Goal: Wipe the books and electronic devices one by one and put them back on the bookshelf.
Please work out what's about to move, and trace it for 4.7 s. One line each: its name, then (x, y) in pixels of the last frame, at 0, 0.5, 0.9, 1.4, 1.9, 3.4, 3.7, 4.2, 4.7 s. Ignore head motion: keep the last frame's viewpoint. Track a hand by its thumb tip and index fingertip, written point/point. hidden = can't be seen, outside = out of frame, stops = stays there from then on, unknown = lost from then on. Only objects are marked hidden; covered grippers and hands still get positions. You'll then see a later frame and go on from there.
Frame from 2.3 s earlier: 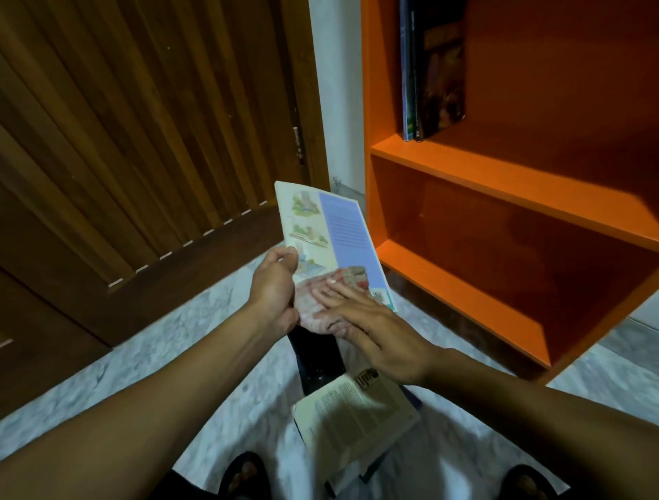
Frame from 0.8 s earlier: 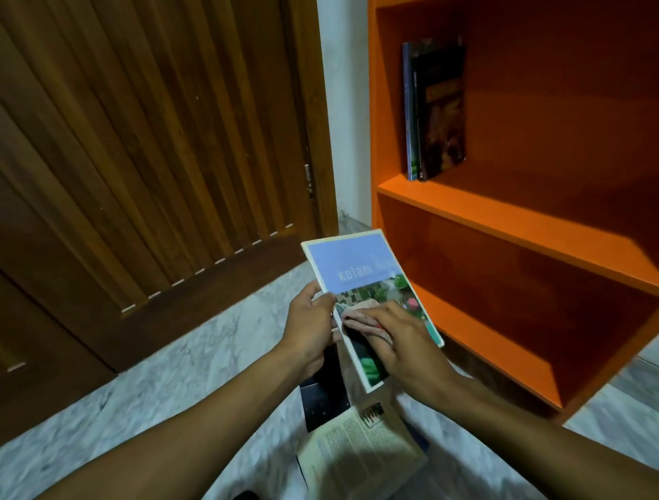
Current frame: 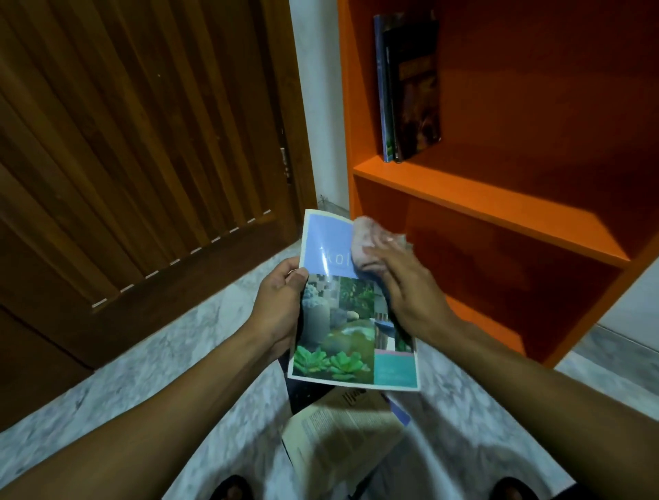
blue and green Kolam Hias book: (350, 307) (295, 265) (298, 291) (349, 306) (314, 272) (382, 83) (424, 81) (419, 93) (417, 99)
white and red checked cloth: (373, 245) (313, 351) (357, 303) (341, 274) (310, 388) (419, 218) (425, 224) (433, 227) (429, 237)
left hand: (303, 270)/(318, 266) (237, 259)/(253, 251) (259, 266)/(271, 262) (317, 288)/(325, 274) (260, 258)/(270, 249) (353, 137)/(360, 129) (396, 128)/(398, 128) (397, 139)/(398, 140) (395, 139)/(387, 138)
right hand: (378, 272)/(363, 255) (336, 350)/(317, 347) (359, 259)/(346, 258) (336, 303)/(319, 270) (316, 365)/(300, 360) (416, 178)/(418, 178) (421, 192)/(423, 192) (435, 192)/(437, 192) (424, 202)/(425, 200)

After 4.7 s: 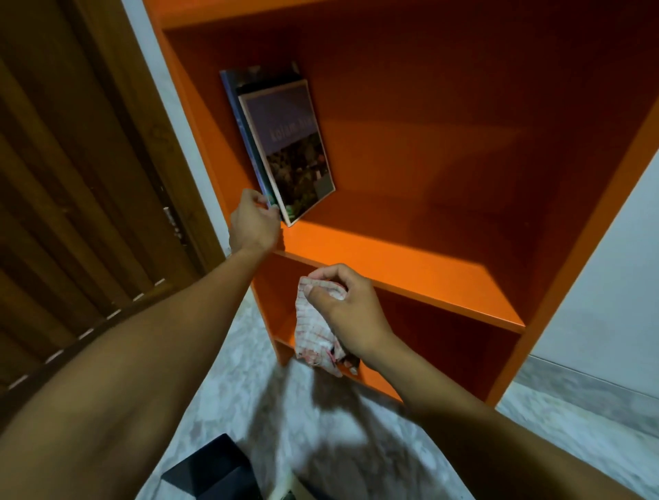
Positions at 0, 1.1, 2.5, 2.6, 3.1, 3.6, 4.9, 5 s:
cream Kompilasi Hukum Telematika book: (290, 490) outside (247, 385) (254, 380) (252, 377) (238, 378) (186, 366) (199, 372)
white and red checked cloth: (320, 327) (270, 441) outside outside outside (300, 473) outside (217, 468)
left hand: (273, 203)/(265, 202) outside (139, 467)/(140, 466) (140, 463)/(140, 457) (140, 472)/(124, 416) (102, 450)/(128, 418) (19, 436)/(69, 415) (35, 437)/(81, 420)
right hand: (307, 285)/(309, 281) (244, 407)/(245, 400) (232, 458)/(222, 439) (236, 457)/(226, 429) (233, 465)/(218, 428) (243, 436)/(248, 382) outside (210, 402)/(196, 402)

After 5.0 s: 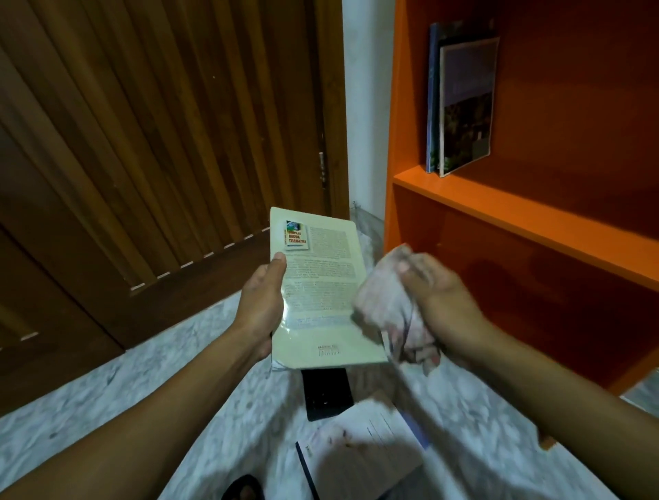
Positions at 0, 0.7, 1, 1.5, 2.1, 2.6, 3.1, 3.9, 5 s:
cream Kompilasi Hukum Telematika book: (321, 289) (356, 290) (321, 273) (326, 267) (341, 261) (332, 294) (381, 322) (304, 289) (296, 298)
white and red checked cloth: (394, 307) (360, 300) (339, 347) (406, 328) (382, 300) (397, 296) (388, 247) (384, 346) (318, 367)
left hand: (284, 255)/(299, 259) (321, 262)/(342, 266) (280, 255)/(304, 252) (280, 242)/(305, 238) (370, 260)/(332, 237) (308, 259)/(307, 258) (346, 267)/(347, 240) (268, 243)/(275, 245) (261, 253)/(266, 257)
right hand: (399, 263)/(387, 261) (337, 335)/(329, 286) (354, 364)/(313, 357) (396, 270)/(369, 285) (358, 314)/(366, 280) (400, 259)/(384, 257) (383, 270)/(377, 233) (373, 297)/(356, 292) (335, 351)/(313, 349)

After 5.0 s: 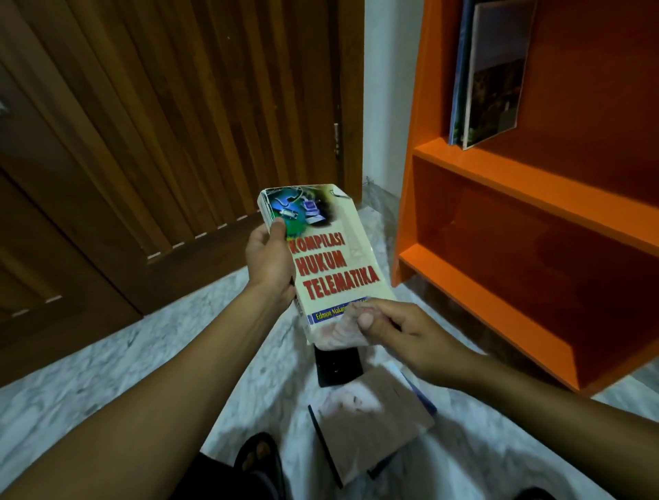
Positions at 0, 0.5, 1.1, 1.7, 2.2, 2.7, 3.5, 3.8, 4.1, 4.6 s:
cream Kompilasi Hukum Telematika book: (323, 263) (367, 248) (406, 144) (491, 45) (522, 59) (516, 65) (512, 73) stops
white Allah Mengajariku book: (371, 421) (371, 421) (371, 421) (371, 421) (371, 421) (371, 421) (371, 421) (371, 421) (401, 387) (444, 343)
white and red checked cloth: (342, 331) (438, 329) (471, 237) (526, 132) (565, 137) (552, 162) (442, 242) (423, 273) (426, 274) (438, 273)
left hand: (283, 221)/(287, 225) (324, 195)/(340, 193) (360, 201)/(359, 180) (442, 106)/(437, 96) (483, 108)/(479, 97) (478, 115)/(457, 104) (375, 267)/(379, 262) (367, 400)/(352, 368) (369, 420)/(346, 381) (381, 360)/(370, 355)
right hand: (359, 316)/(337, 314) (392, 275)/(383, 261) (446, 181)/(430, 162) (540, 60)/(561, 54) (580, 76)/(607, 68) (564, 105)/(583, 102) (449, 223)/(447, 218) (422, 252)/(421, 254) (425, 253)/(423, 253) (450, 251)/(440, 258)

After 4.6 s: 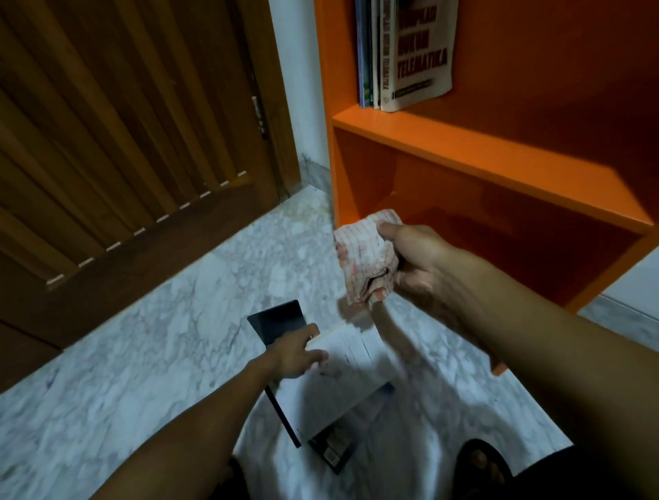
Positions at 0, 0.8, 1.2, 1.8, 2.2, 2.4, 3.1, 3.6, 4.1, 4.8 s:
white Allah Mengajariku book: (332, 379) (204, 269) (174, 244) (122, 261) (184, 270) (180, 261) (173, 249) (141, 215) (186, 224) (130, 245)
white and red checked cloth: (367, 256) (345, 160) (285, 262) (332, 197) (292, 201) (282, 222) (246, 297) (321, 324) (340, 272) (270, 267)
left hand: (327, 354)/(316, 350) (242, 233)/(255, 238) (198, 223)/(213, 236) (196, 228)/(213, 243) (249, 225)/(263, 243) (235, 230)/(248, 241) (191, 228)/(210, 240) (143, 213)/(164, 214) (207, 228)/(194, 217) (233, 230)/(235, 222)
right hand: (376, 230)/(367, 240) (340, 160)/(334, 140) (289, 291)/(264, 264) (343, 169)/(330, 167) (257, 230)/(254, 188) (255, 261)/(254, 215) (279, 325)/(222, 312) (333, 280)/(311, 277) (304, 240)/(312, 227) (275, 267)/(255, 245)

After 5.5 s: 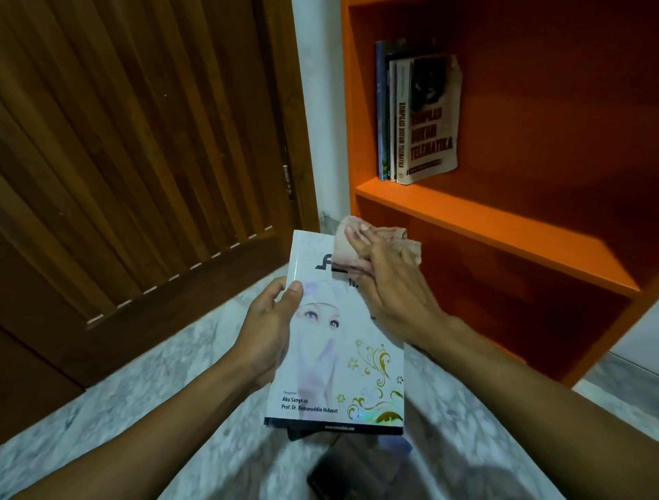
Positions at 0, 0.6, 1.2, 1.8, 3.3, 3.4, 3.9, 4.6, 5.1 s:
white Allah Mengajariku book: (340, 335) (265, 294) (322, 354) (287, 307) (315, 230) (329, 201) (425, 90) (451, 102) (460, 96)
white and red checked cloth: (369, 245) (316, 366) (355, 248) (301, 316) (413, 306) (422, 275) (466, 136) (484, 156) (454, 177)
left hand: (298, 282)/(310, 280) (213, 267)/(226, 267) (302, 292)/(315, 302) (254, 270)/(264, 279) (287, 284)/(289, 256) (300, 260)/(300, 233) (386, 152)/(376, 146) (419, 143)/(396, 134) (379, 172)/(370, 168)
right hand: (354, 271)/(353, 228) (320, 375)/(321, 368) (341, 246)/(333, 225) (290, 358)/(276, 317) (369, 237)/(363, 250) (381, 218)/(375, 230) (472, 125)/(467, 118) (494, 144)/(492, 135) (462, 166)/(457, 155)

